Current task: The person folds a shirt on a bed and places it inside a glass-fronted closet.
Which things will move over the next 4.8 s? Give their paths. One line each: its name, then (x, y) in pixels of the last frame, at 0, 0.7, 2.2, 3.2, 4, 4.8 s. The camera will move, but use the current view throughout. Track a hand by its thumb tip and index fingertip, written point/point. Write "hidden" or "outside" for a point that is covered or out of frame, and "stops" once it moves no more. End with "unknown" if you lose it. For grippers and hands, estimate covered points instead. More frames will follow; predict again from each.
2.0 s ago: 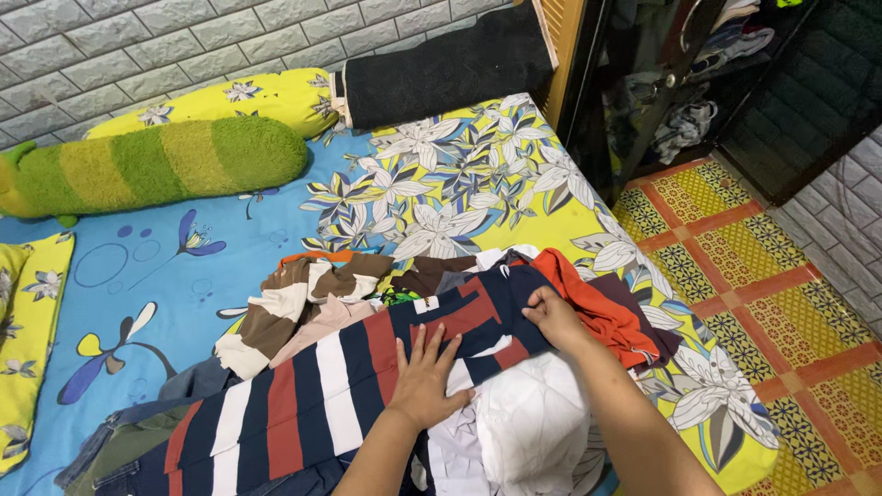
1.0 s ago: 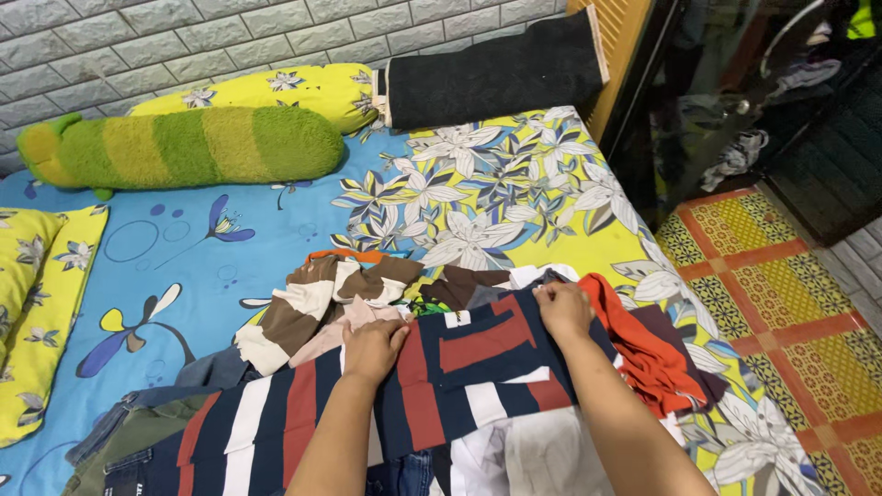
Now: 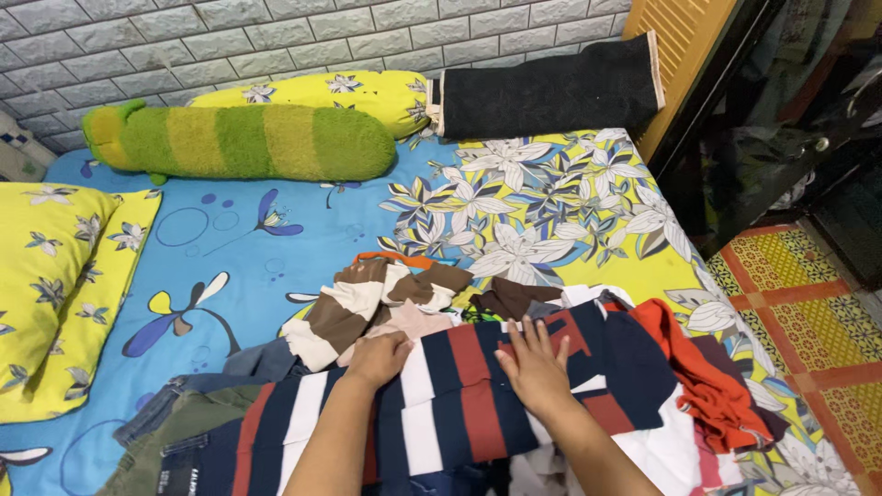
navy, red and white striped polo shirt: (444, 398) (409, 407) (436, 403) (438, 401) (434, 404) (422, 411)
left hand: (414, 345)/(405, 345) (330, 341)/(324, 342) (266, 360)/(266, 368) (263, 344)/(276, 344) (264, 368)/(272, 368) (253, 386)/(256, 387)
right hand: (501, 355)/(515, 324) (421, 397)/(432, 356) (286, 433)/(316, 389) (330, 364)/(336, 338) (307, 398)/(318, 357) (259, 425)/(250, 403)

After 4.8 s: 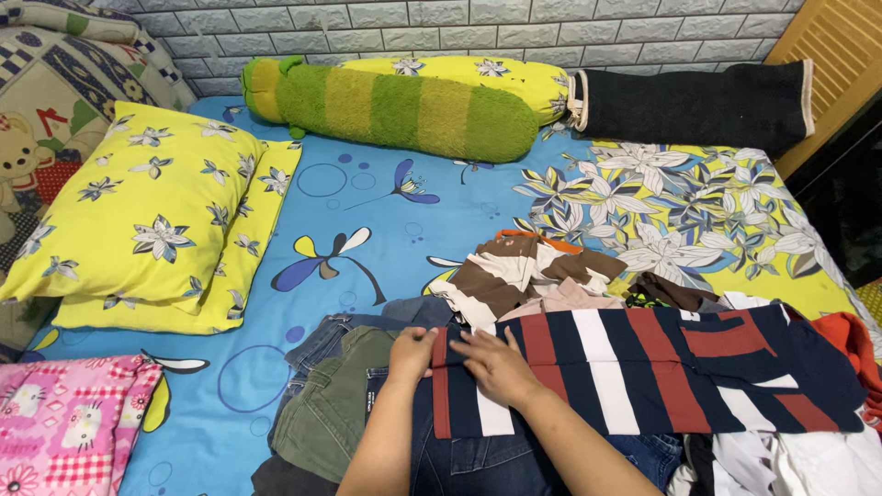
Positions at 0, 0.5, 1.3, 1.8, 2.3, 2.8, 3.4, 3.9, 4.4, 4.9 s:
navy, red and white striped polo shirt: (627, 372) (632, 367) (649, 371) (672, 362) (680, 369) (706, 365) (731, 363) (726, 359) (710, 365) (718, 360)
left hand: (436, 329)/(428, 332) (446, 343)/(438, 325) (466, 302)/(474, 294) (489, 310)/(495, 303) (606, 335)/(586, 324) (664, 347)/(633, 319) (662, 344)/(625, 339) (703, 357)/(670, 324) (639, 289)/(620, 298) (632, 286)/(606, 296)
right hand: (467, 360)/(455, 339) (524, 346)/(539, 326) (538, 335)/(521, 334) (612, 318)/(611, 296) (723, 352)/(740, 344) (779, 349)/(786, 345) (832, 364)/(836, 362) (776, 353)/(794, 331) (756, 306)/(755, 303) (753, 293)/(755, 292)

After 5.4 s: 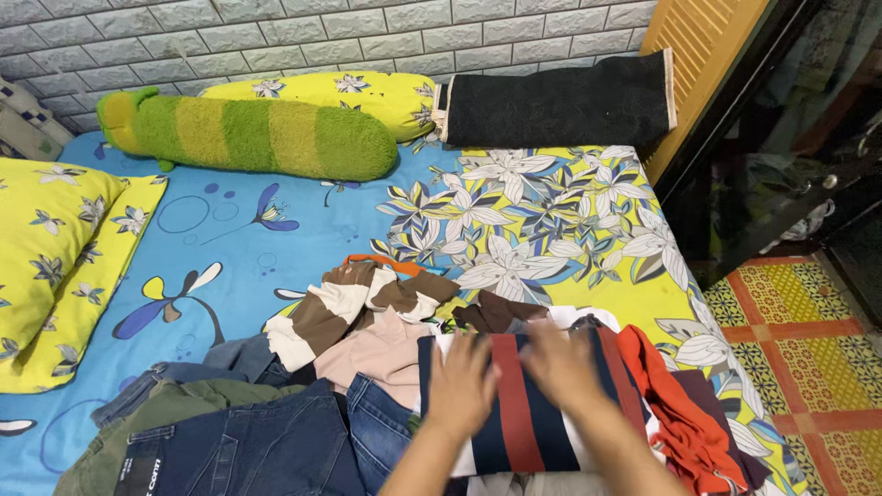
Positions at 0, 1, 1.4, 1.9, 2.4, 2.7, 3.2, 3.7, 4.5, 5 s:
navy, red and white striped polo shirt: (521, 402) (484, 409) (472, 411) (482, 410) (485, 408) (485, 398) (487, 402) (462, 388) (319, 464) (321, 448)
left hand: (496, 373)/(483, 341) (394, 405)/(381, 394) (436, 440)/(428, 395) (491, 449)/(486, 399) (548, 355)/(543, 345) (560, 336)/(558, 330) (575, 489)/(563, 411) (532, 375)/(539, 366) (196, 462)/(210, 463) outside
right hand: (527, 356)/(537, 331) (515, 439)/(529, 401) (574, 454)/(596, 444) (589, 427)/(606, 440) (588, 426)/(599, 437) (589, 432)/(599, 430) (606, 428)/(606, 423) (597, 417)/(592, 404) (375, 405)/(386, 389) (412, 443)/(419, 435)

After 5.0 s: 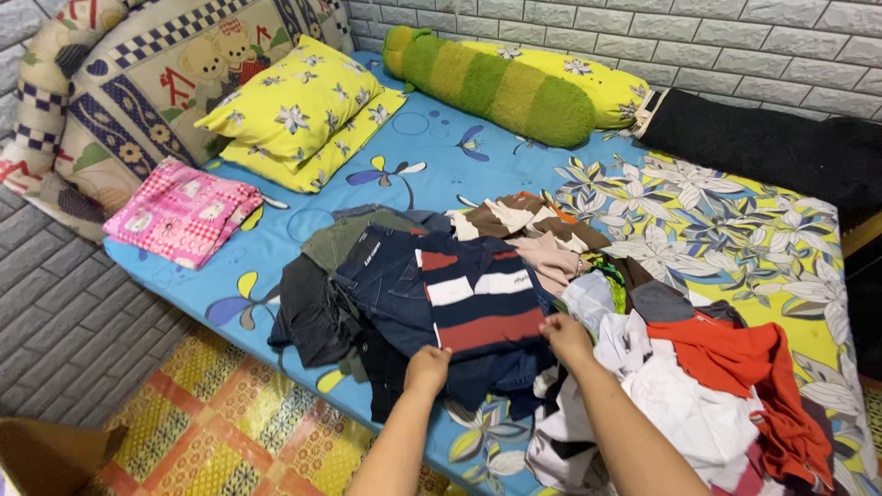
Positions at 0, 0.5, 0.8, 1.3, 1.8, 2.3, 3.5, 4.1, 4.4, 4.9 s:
navy, red and white striped polo shirt: (480, 296) (480, 297) (476, 285) (475, 285) (466, 293) (469, 292) (519, 119) outside hidden hidden
left hand: (449, 347)/(441, 355) (435, 355)/(427, 363) (476, 310)/(462, 289) (457, 272)/(442, 258) (424, 238)/(415, 240) (422, 240)/(407, 243) (463, 107)/(467, 75) outside unknown
right hand: (540, 328)/(544, 328) (540, 342)/(547, 340) (496, 317)/(501, 294) (492, 269)/(497, 254) (466, 249)/(466, 237) (491, 250)/(499, 237) (588, 104)/(593, 50) unknown

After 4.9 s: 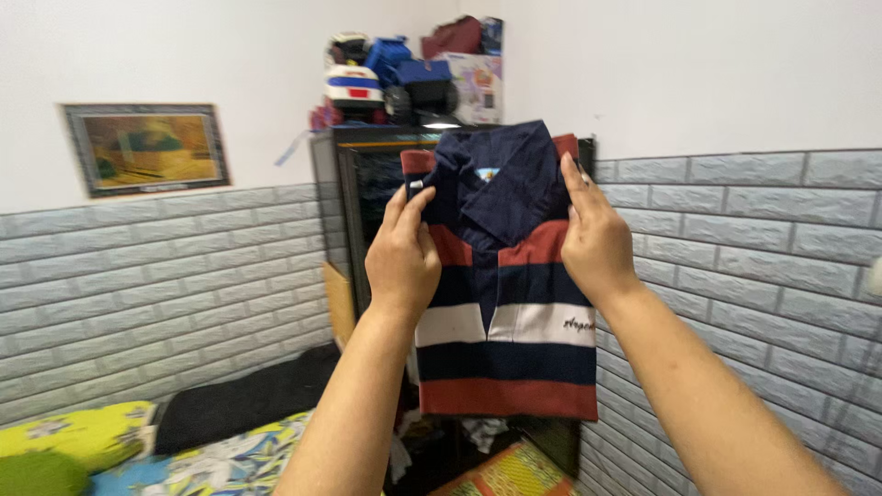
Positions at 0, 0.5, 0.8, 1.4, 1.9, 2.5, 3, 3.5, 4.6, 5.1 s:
navy, red and white striped polo shirt: (500, 276) (550, 247) (574, 237) (575, 228) (522, 233) (487, 254) (474, 274) (473, 268) (471, 257) (477, 256)
left hand: (420, 225)/(429, 190) (490, 212)/(493, 176) (516, 210)/(522, 176) (528, 210)/(534, 184) (488, 220)/(490, 200) (467, 244)/(461, 232) (449, 258)/(445, 257) (452, 259)/(447, 253) (468, 266)/(455, 263) (467, 256)/(458, 253)
right hand: (576, 205)/(567, 154) (605, 192)/(601, 150) (619, 187)/(627, 148) (605, 190)/(611, 164) (546, 209)/(555, 184) (495, 234)/(494, 228) (478, 251)/(483, 244) (483, 253)/(478, 251) (493, 251)/(493, 253) (483, 257)/(486, 249)

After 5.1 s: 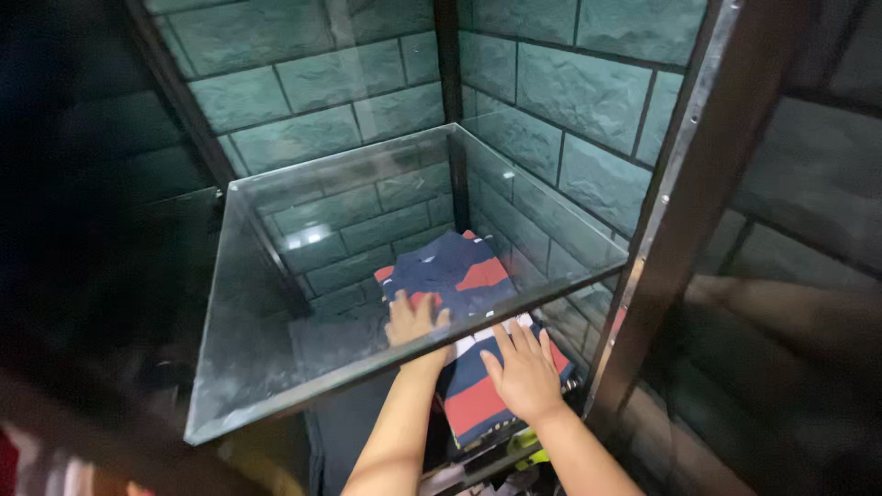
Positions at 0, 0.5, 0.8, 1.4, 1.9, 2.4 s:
navy, red and white striped polo shirt: (471, 328) (459, 324) (455, 318) (451, 319) (464, 313) (474, 319)
left hand: (448, 315)/(428, 294) (465, 277)/(446, 260) (462, 254)/(455, 242) (471, 257)/(454, 246) (446, 302)/(425, 278) (440, 290)/(422, 272)
right hand: (484, 355)/(498, 319) (476, 358)/(490, 324) (479, 356)/(490, 318) (478, 365)/(489, 324) (462, 382)/(479, 332) (462, 386)/(472, 329)

